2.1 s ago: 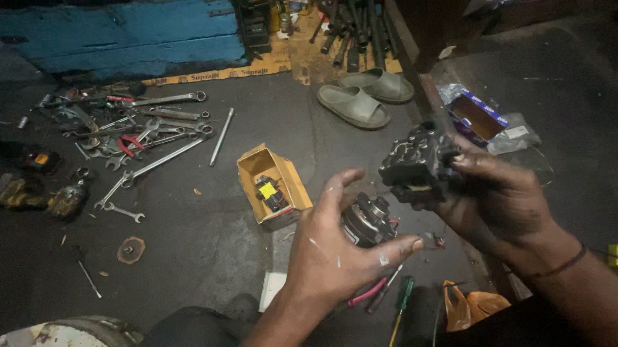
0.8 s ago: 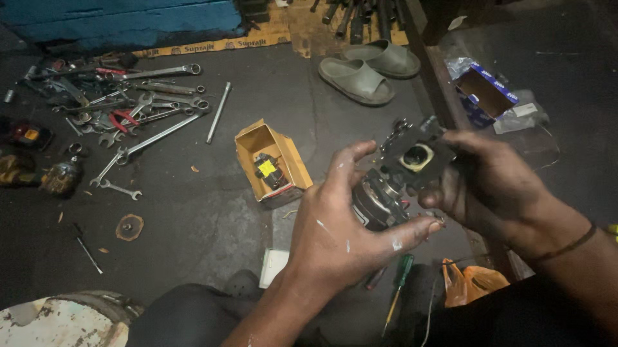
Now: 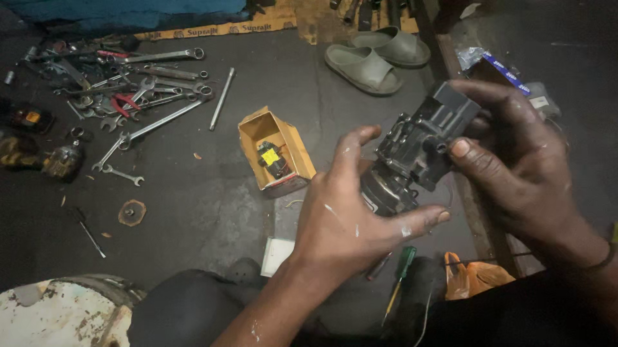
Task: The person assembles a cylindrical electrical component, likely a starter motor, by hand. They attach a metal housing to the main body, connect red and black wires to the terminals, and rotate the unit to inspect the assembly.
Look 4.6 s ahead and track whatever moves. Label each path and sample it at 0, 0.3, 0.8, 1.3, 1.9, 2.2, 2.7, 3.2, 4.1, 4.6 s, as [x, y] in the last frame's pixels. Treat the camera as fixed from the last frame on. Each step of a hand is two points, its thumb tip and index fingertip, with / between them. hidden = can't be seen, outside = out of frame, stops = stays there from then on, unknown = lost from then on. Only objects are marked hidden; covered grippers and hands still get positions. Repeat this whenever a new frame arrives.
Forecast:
black cylindrical motor body with wires: [386, 193] [383, 193] [382, 192] [380, 191] [382, 192] [383, 196] [382, 214] [381, 205] [380, 195] [380, 203]
dark grey blocky pump head housing: [427, 137] [425, 143] [421, 142] [420, 143] [422, 145] [423, 144] [423, 148] [418, 144] [413, 147] [414, 155]
left hand: [445, 214]/[373, 127] [440, 213]/[370, 131] [446, 215]/[375, 130] [438, 209]/[371, 130] [451, 217]/[376, 132] [452, 218]/[379, 143] [439, 210]/[389, 157] [433, 213]/[374, 143] [435, 218]/[364, 135] [422, 213]/[369, 123]
right hand: [454, 148]/[453, 91] [454, 160]/[457, 98] [448, 161]/[450, 97] [437, 162]/[446, 98] [446, 164]/[449, 99] [458, 167]/[454, 100] [455, 164]/[442, 105] [443, 164]/[435, 102] [428, 176]/[430, 99] [426, 167]/[442, 114]

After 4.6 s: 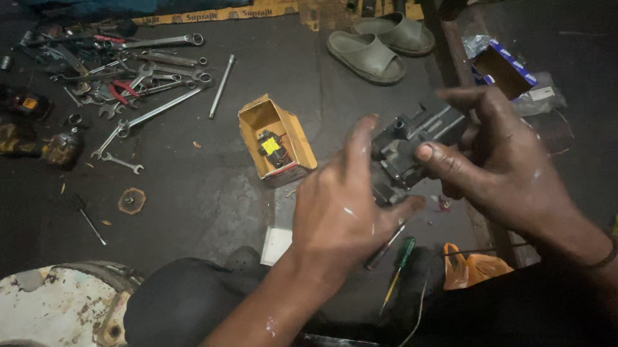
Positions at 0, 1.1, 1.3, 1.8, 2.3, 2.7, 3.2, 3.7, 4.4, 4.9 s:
black cylindrical motor body with wires: [380, 193] [374, 199] [372, 216] [369, 218] [346, 177] [379, 170] [385, 165] [389, 163] [398, 161] [398, 162]
dark grey blocky pump head housing: [415, 145] [414, 136] [418, 140] [395, 136] [307, 118] [317, 116] [322, 118] [320, 116] [326, 114] [327, 115]
left hand: [422, 202]/[370, 111] [406, 197]/[378, 145] [380, 148]/[394, 165] [378, 144]/[391, 158] [304, 131]/[333, 139] [314, 133]/[339, 133] [305, 126]/[340, 132] [326, 135]/[343, 135] [336, 136]/[349, 136] [335, 134]/[352, 140]
right hand: [427, 157]/[446, 102] [445, 134]/[419, 127] [439, 149]/[424, 121] [414, 155]/[408, 107] [330, 234]/[365, 147] [359, 194]/[375, 135] [389, 172]/[381, 150] [400, 166]/[385, 150] [387, 184]/[399, 133] [385, 190]/[401, 136]

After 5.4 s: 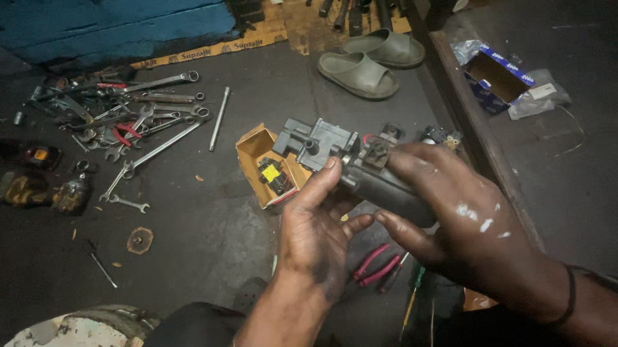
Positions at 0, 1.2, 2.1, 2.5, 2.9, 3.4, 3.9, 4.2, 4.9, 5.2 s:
black cylindrical motor body with wires: [392, 186] [406, 184] [413, 180] [405, 190] [399, 193] [398, 192] [405, 188] [404, 185] [410, 192] [424, 201]
dark grey blocky pump head housing: [315, 146] [322, 141] [317, 138] [319, 137] [316, 138] [318, 137] [319, 139] [319, 142] [326, 160] [334, 185]
left hand: [328, 166]/[350, 164] [335, 171]/[354, 173] [328, 166]/[353, 160] [331, 164]/[350, 171] [330, 166]/[352, 171] [330, 165]/[345, 171] [333, 170]/[356, 169] [332, 170]/[349, 163] [307, 166]/[324, 153] [324, 207]/[324, 160]
right hand: [384, 222]/[392, 156] [423, 173]/[401, 170] [410, 227]/[435, 151] [403, 236]/[418, 153] [403, 228]/[410, 167] [401, 227]/[409, 166] [394, 233]/[420, 153] [399, 224]/[410, 157] [403, 219]/[402, 154] [403, 242]/[413, 156]

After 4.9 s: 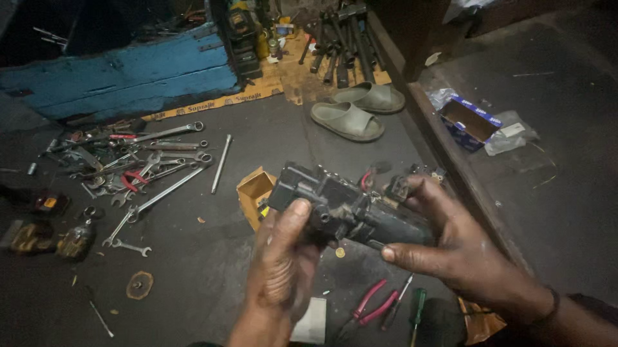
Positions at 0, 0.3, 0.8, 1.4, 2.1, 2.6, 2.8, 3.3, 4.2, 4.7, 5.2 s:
black cylindrical motor body with wires: [394, 227] [405, 235] [401, 258] [406, 287] [417, 271] [421, 276] [425, 278] [422, 285] [438, 293] [431, 298] [434, 289]
dark grey blocky pump head housing: [315, 200] [322, 222] [328, 256] [338, 289] [302, 269] [345, 332] outside outside [329, 299] [331, 298] [331, 293]
left hand: [299, 207]/[315, 194] [314, 243]/[314, 200] [340, 247]/[336, 226] [359, 309]/[361, 260] [290, 281]/[292, 224] [342, 270]/[347, 274] [366, 290]/[357, 284] [367, 281]/[365, 296] [305, 260]/[325, 256] [310, 256]/[332, 256] [306, 253]/[329, 251]
right hand: [388, 252]/[385, 192] [391, 274]/[392, 194] [409, 292]/[397, 225] [424, 263]/[400, 265] [443, 293]/[423, 241] [421, 305]/[422, 244] [421, 303]/[420, 246] [415, 305]/[417, 255] [438, 325]/[449, 241] [436, 341]/[453, 249] [444, 329]/[439, 264]

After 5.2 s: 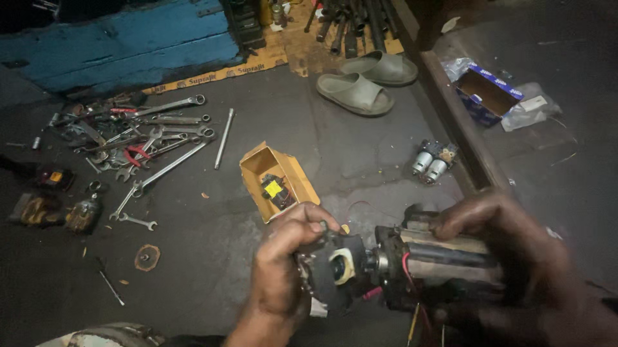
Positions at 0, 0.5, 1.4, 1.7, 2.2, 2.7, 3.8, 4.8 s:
black cylindrical motor body with wires: [442, 267] [422, 273] [419, 270] [416, 269] [415, 267] [425, 260] [436, 250] [367, 262]
dark grey blocky pump head housing: [334, 269] [344, 265] [344, 269] [343, 268] [342, 267] [347, 261] [341, 243] [318, 209]
left hand: [310, 229]/[333, 226] [335, 234]/[333, 234] [337, 234]/[336, 240] [335, 230]/[333, 236] [337, 225]/[331, 232] [338, 222]/[333, 218] [338, 232]/[323, 215] [301, 201]/[339, 203]
right hand: [450, 306]/[449, 241] [436, 301]/[421, 259] [438, 301]/[420, 261] [450, 298]/[429, 254] [438, 269]/[412, 238] [437, 299]/[424, 257] [438, 246]/[429, 220] [341, 288]/[320, 274]

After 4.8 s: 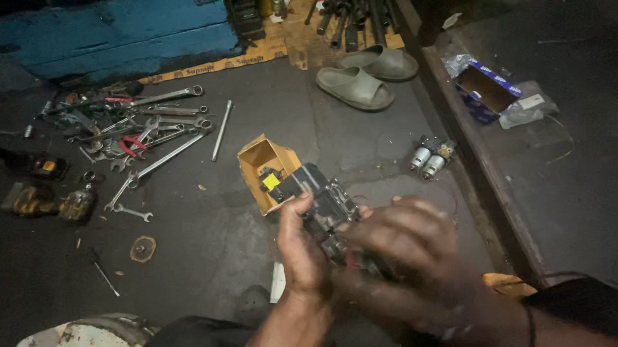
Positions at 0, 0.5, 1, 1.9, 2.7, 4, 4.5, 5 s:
black cylindrical motor body with wires: [367, 253] [349, 252] [359, 246] [419, 231] [410, 231] [420, 238] [433, 232] [443, 237]
dark grey blocky pump head housing: [319, 200] [293, 195] [295, 192] [326, 209] [321, 209] [318, 218] [329, 225] [339, 228]
left hand: [301, 192]/[339, 195] [272, 189]/[312, 189] [279, 183]/[312, 187] [319, 191]/[350, 213] [304, 185]/[338, 220] [304, 196]/[338, 229] [320, 220]/[342, 231] [347, 263]/[340, 194]
right hand: [341, 277]/[321, 263] [397, 261]/[401, 238] [354, 301]/[352, 215] [413, 258]/[411, 196] [421, 226]/[413, 196] [406, 268]/[410, 207] [422, 264]/[418, 199] [444, 274]/[440, 226]

